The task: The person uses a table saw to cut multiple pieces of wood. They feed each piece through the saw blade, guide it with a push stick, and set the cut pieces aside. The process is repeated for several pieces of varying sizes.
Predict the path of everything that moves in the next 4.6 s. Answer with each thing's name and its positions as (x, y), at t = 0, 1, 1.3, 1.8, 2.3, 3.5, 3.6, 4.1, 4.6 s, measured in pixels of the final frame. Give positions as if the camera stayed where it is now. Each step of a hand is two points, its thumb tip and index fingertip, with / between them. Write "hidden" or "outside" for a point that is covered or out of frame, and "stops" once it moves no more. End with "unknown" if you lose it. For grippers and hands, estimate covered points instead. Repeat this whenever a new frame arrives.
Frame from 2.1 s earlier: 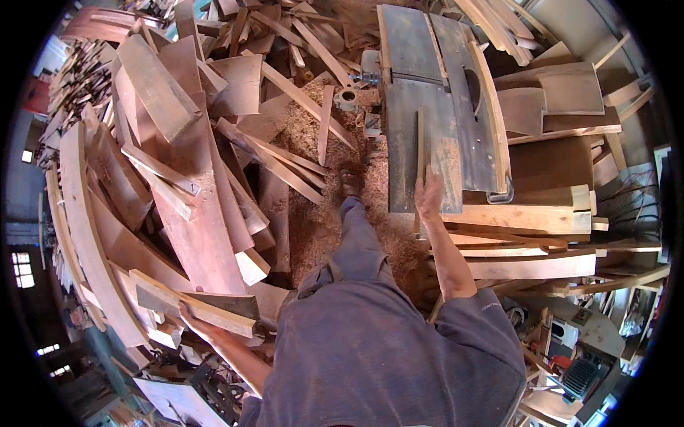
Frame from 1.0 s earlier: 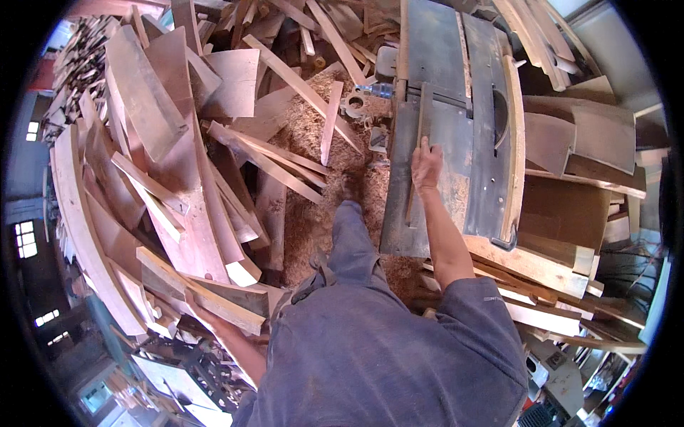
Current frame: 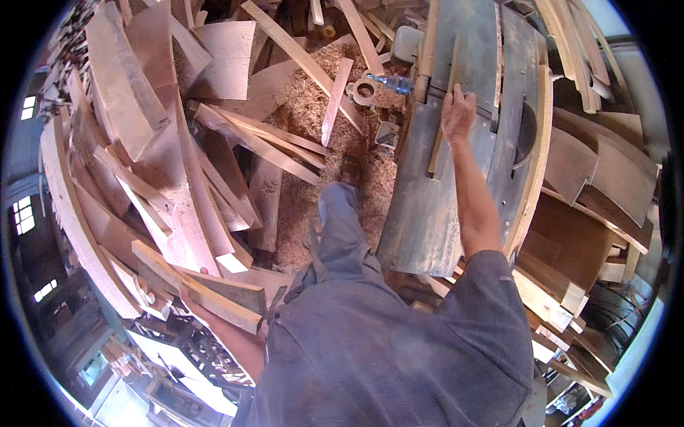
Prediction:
narrow wooden strip: (447, 104) (460, 44) (466, 37) (452, 178) (421, 222) (422, 195) (424, 192) (430, 164) (439, 133)
narrow wooden strip: (192, 288) (186, 269) (180, 278) (171, 273) (188, 305) (199, 306) (198, 304) (203, 300) (205, 300)
dark tapered wooden board: (217, 287) (213, 269) (207, 276) (197, 275) (208, 304) (222, 306) (221, 304) (227, 301) (228, 301)
left hand: (178, 287)/(180, 275) (171, 264)/(174, 255) (165, 277)/(169, 264) (156, 276)/(163, 259) (173, 307)/(174, 285) (184, 305)/(187, 286) (184, 303)/(188, 284) (188, 297)/(194, 282) (189, 297)/(197, 282)
right hand: (450, 93)/(456, 83) (461, 35)/(466, 29) (466, 30)/(471, 25) (439, 176)/(442, 170) (412, 224)/(431, 214) (417, 198)/(427, 187) (420, 192)/(429, 183) (428, 161)/(431, 158) (436, 130)/(443, 119)

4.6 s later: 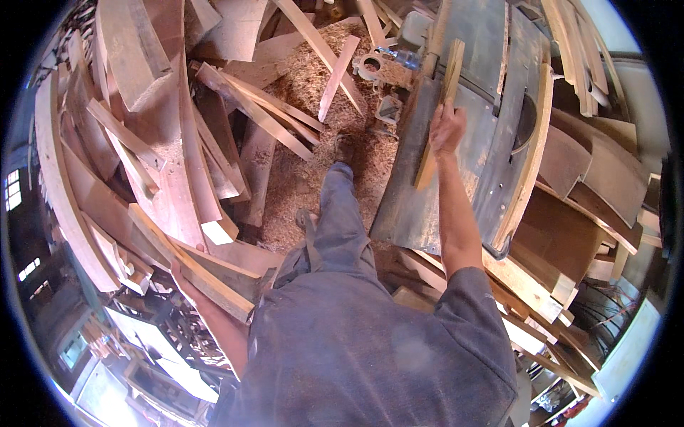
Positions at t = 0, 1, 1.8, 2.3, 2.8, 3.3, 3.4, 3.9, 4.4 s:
narrow wooden strip: (442, 111) (465, 36) (465, 97) (422, 177) (418, 178) (429, 141) (431, 135) (444, 90) (460, 44)
narrow wooden strip: (187, 266) (183, 243) (165, 241) (167, 267) (177, 269) (182, 262) (182, 259) (179, 247) (185, 240)
dark tapered wooden board: (213, 268) (210, 246) (191, 242) (190, 269) (201, 270) (207, 265) (208, 263) (206, 251) (213, 244)
left hand: (170, 260)/(180, 247) (166, 234)/(171, 229) (147, 235)/(156, 225) (153, 264)/(157, 247) (162, 267)/(169, 248) (166, 258)/(173, 241) (168, 255)/(176, 238) (162, 241)/(174, 227) (168, 228)/(178, 222)
right hand: (440, 107)/(448, 98) (462, 24)/(465, 25) (476, 88)/(461, 84) (422, 174)/(432, 166) (411, 187)/(421, 176) (424, 150)/(431, 140) (427, 143)/(431, 136) (439, 94)/(446, 86) (457, 41)/(461, 39)

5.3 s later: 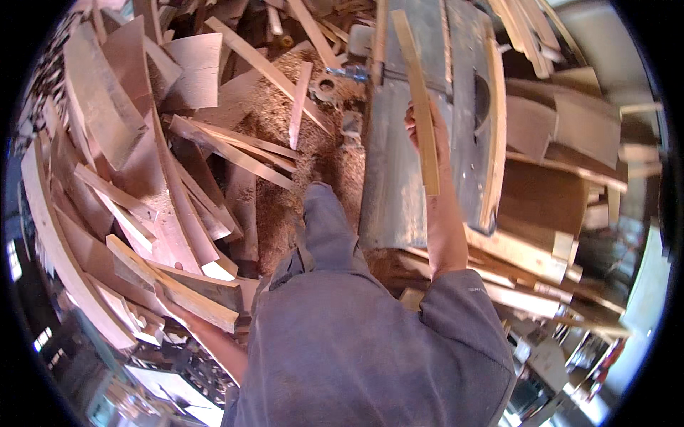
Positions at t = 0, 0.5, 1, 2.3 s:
narrow wooden strip: (421, 100) (435, 201) stops
narrow wooden strip: (168, 286) (174, 288) (201, 246) (393, 177)
dark tapered wooden board: (193, 285) (200, 290) (161, 242) (223, 264)
left hand: (151, 283)/(157, 269) (160, 288)/(162, 264) (199, 256)/(189, 230) (241, 283)/(228, 275)
right hand: (431, 102)/(416, 100) (435, 205)/(444, 198) (294, 236)/(291, 220) (388, 191)/(403, 179)

